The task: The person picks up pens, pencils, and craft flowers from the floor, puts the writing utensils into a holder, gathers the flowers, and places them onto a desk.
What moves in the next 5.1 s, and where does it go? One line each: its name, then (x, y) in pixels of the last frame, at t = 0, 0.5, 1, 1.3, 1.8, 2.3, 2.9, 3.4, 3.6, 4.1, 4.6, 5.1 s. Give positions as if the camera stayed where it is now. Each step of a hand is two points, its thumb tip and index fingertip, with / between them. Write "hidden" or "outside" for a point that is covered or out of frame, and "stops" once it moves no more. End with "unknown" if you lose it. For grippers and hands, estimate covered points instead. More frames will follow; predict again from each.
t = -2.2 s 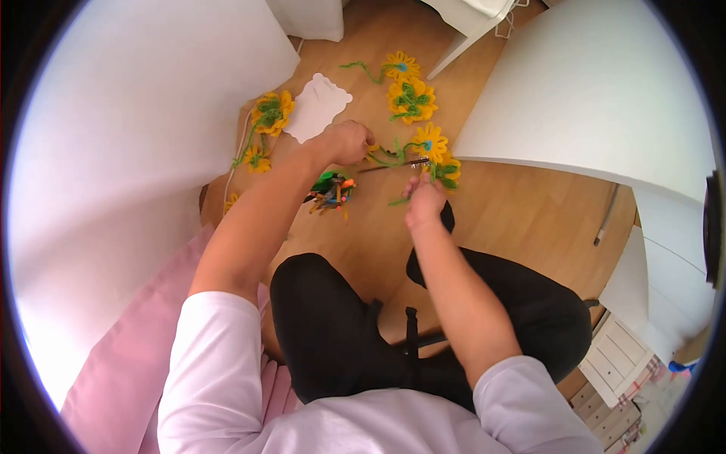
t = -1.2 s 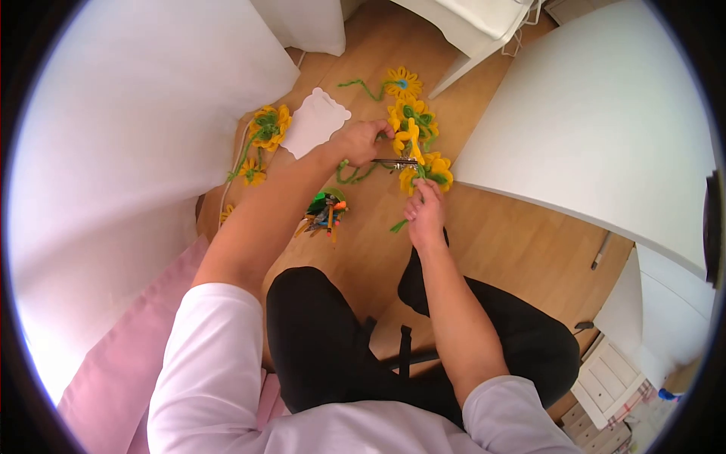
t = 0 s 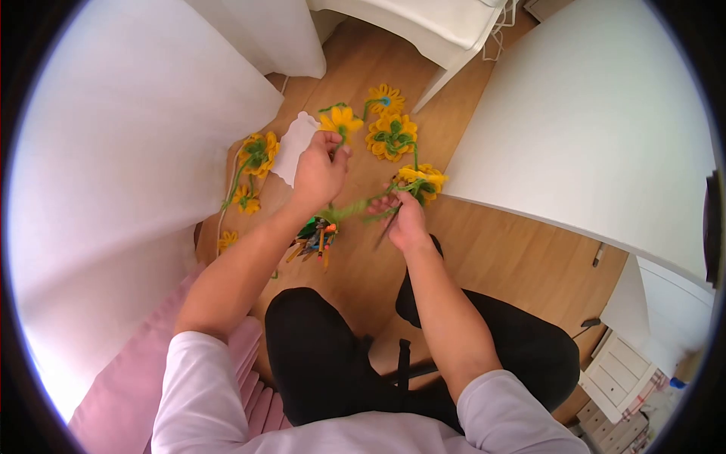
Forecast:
bunch of yellow craft flowers: (420, 184) (436, 214) (410, 200) (420, 188) (420, 184) (421, 195) (389, 164) (373, 160) (382, 166) (352, 157) (357, 166) (335, 177)
looped yellow flower with blue center: (340, 121) (426, 194) (395, 180) (407, 164) (403, 165) hidden hidden hidden hidden hidden hidden hidden
large yellow craft sunflower: (391, 136) (402, 140) (363, 116) (345, 150) (363, 165) (356, 165) (348, 165) hidden hidden hidden hidden hidden
looped yellow flower with blue center: (385, 100) (385, 100) (385, 100) (385, 100) (385, 100) (371, 127) (383, 119) hidden hidden hidden hidden hidden
large yellow craft sunflower: (258, 152) (258, 152) (258, 152) (258, 152) (258, 152) (258, 152) (258, 154) (359, 164) (358, 174) hidden hidden hidden
small yellow craft flower: (245, 200) (245, 200) (245, 200) (245, 200) (245, 200) (245, 200) (245, 200) (245, 200) (259, 192) (342, 148) (362, 138) hidden
looped yellow flower with blue center: (228, 241) (228, 241) (228, 241) (228, 241) (228, 241) (228, 241) (228, 241) (228, 241) (228, 241) (228, 241) (231, 254) (247, 171)
dark brown pen: (387, 228) (393, 252) (377, 235) (378, 229) (375, 223) (364, 212) (358, 230) (362, 212) (363, 220) hidden hidden hidden
left hand: (347, 158)/(341, 142) (398, 156)/(394, 173) (337, 126)/(334, 121) (322, 134)/(308, 148) (381, 202)/(382, 195) (366, 179)/(364, 171) (251, 176)/(242, 164) (267, 172)/(264, 169) (246, 199)/(245, 197) (334, 195)/(337, 182) (254, 244)/(246, 251) (313, 247)/(304, 196)
right hand: (398, 185)/(385, 187) (410, 214)/(406, 220) (386, 204)/(389, 199) (398, 192)/(397, 188) (392, 176)/(383, 176) (395, 173)/(378, 178) (371, 161)/(371, 177) (379, 155)/(371, 149) (378, 160)/(378, 156) (346, 144)/(331, 143) (353, 161)/(353, 153) (325, 171)/(318, 176)

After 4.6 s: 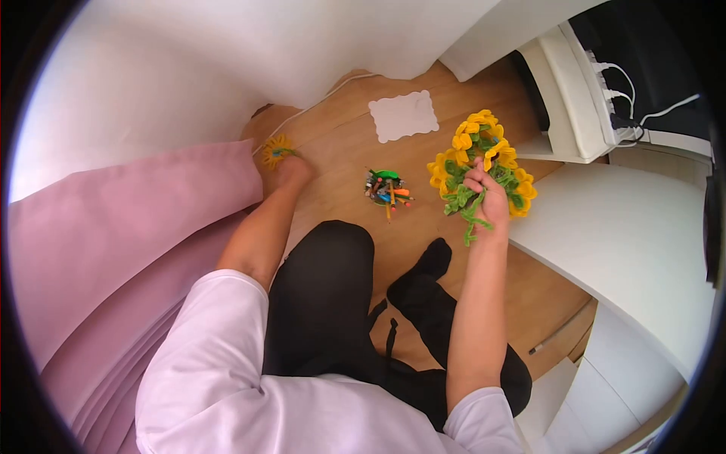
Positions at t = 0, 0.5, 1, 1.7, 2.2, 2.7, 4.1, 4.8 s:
bunch of yellow craft flowers: (482, 168) (497, 168) (491, 199) (461, 283) (579, 453) hidden hidden hidden
looped yellow flower with blue center: (277, 152) (484, 123) hidden hidden hidden hidden hidden hidden
left hand: (308, 158)/(292, 159) (468, 200)/(486, 165) (380, 197)/(385, 198) unknown
right hand: (485, 164)/(484, 158) (496, 161)/(483, 158) (469, 196)/(468, 195) (444, 313)/(432, 299) outside unknown

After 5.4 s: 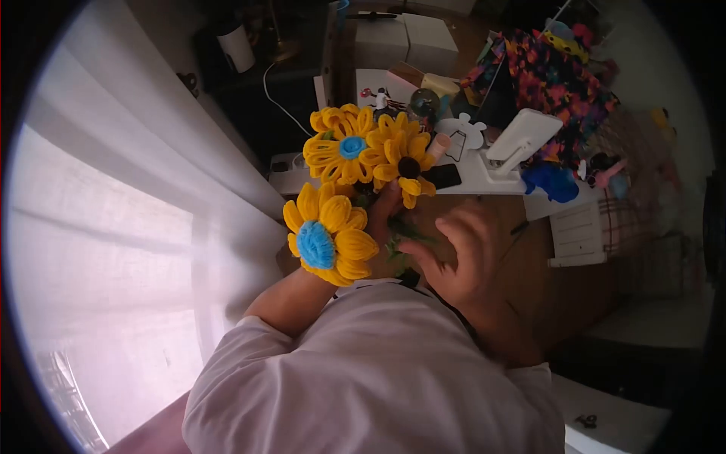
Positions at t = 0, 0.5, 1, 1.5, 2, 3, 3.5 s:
bunch of yellow craft flowers: (354, 187) (441, 202) (536, 271) (549, 277) (544, 276) (537, 282) (519, 280)
left hand: (396, 174)/(408, 179) (446, 223)/(423, 235) (531, 293)/(514, 298) (543, 280)/(542, 289) (542, 280)/(534, 279) (535, 289)/(524, 289) (517, 281)/(512, 289)
right hand: (424, 239)/(435, 225) (598, 390)/(596, 383) (467, 371)/(464, 372) (508, 309)/(523, 299) (568, 308)/(563, 303) (535, 300)/(538, 291) (512, 295)/(507, 293)

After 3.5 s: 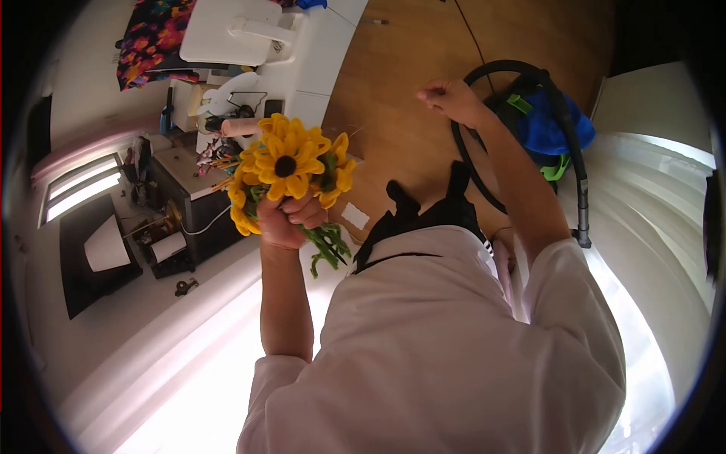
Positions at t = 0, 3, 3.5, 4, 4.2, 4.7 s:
bunch of yellow craft flowers: (287, 170) hidden hidden (262, 192) (277, 179) (270, 177)
right hand: (421, 95)/(420, 96) (354, 168)/(341, 149) (438, 77)/(437, 73) (462, 114)/(463, 95) (375, 145)/(375, 119) (394, 118)/(393, 113)

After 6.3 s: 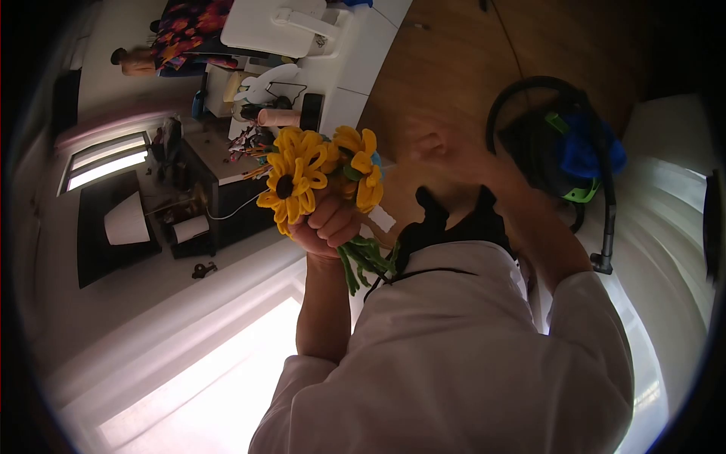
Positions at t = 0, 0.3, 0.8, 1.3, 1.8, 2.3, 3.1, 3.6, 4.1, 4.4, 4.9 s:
bunch of yellow craft flowers: (318, 176) (314, 177) (318, 180) (317, 191) (336, 208) (342, 218) (366, 198) (372, 207) (372, 197) (361, 187) (366, 197)
left hand: (297, 204)/(306, 209) (292, 204)/(301, 215) (295, 199)/(304, 218) (280, 214)/(298, 221) (291, 210)/(307, 214) (303, 228)/(320, 229) (400, 225)/(394, 221) (399, 243)/(396, 229) (414, 228)/(403, 218) (395, 211)/(393, 192) (373, 210)/(370, 199)
right hand: (420, 155)/(415, 119) (413, 148)/(405, 143) (387, 181)/(381, 180) (467, 130)/(472, 118) (402, 166)/(395, 152) (393, 216)/(383, 189) (426, 177)/(413, 143) (450, 132)/(448, 118) (419, 162)/(421, 153) (443, 123)/(444, 118) (520, 127)/(523, 122)

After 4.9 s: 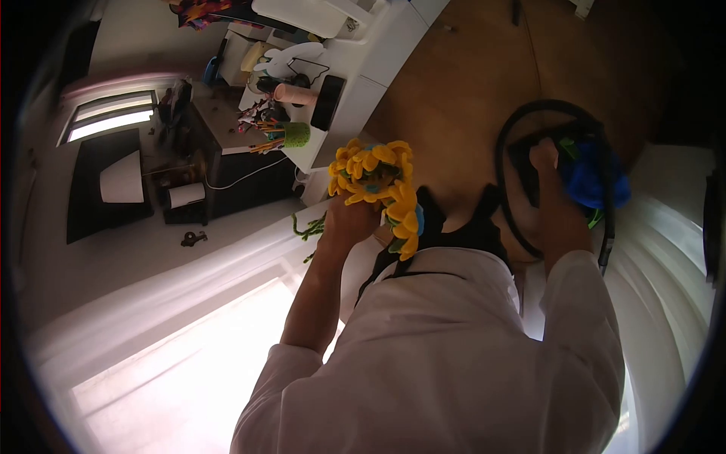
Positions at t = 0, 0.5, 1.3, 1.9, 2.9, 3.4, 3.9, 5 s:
bunch of yellow craft flowers: (377, 191) (373, 185) (381, 189) (403, 202) (403, 193) (413, 186) (436, 187) (334, 193)
left hand: (382, 204)/(380, 193) (374, 196)/(373, 189) (371, 198)/(365, 195) (390, 215)/(381, 214) (391, 213)/(388, 209) (407, 196)/(402, 194) (419, 209)/(417, 193) (343, 205)/(342, 200)
right hand: (535, 146)/(539, 142) (445, 159)/(452, 149) (510, 128)/(513, 120) (419, 181)/(408, 174) (490, 143)/(485, 130) (412, 163)/(411, 143) (412, 147)/(414, 146) (447, 184)/(439, 161)

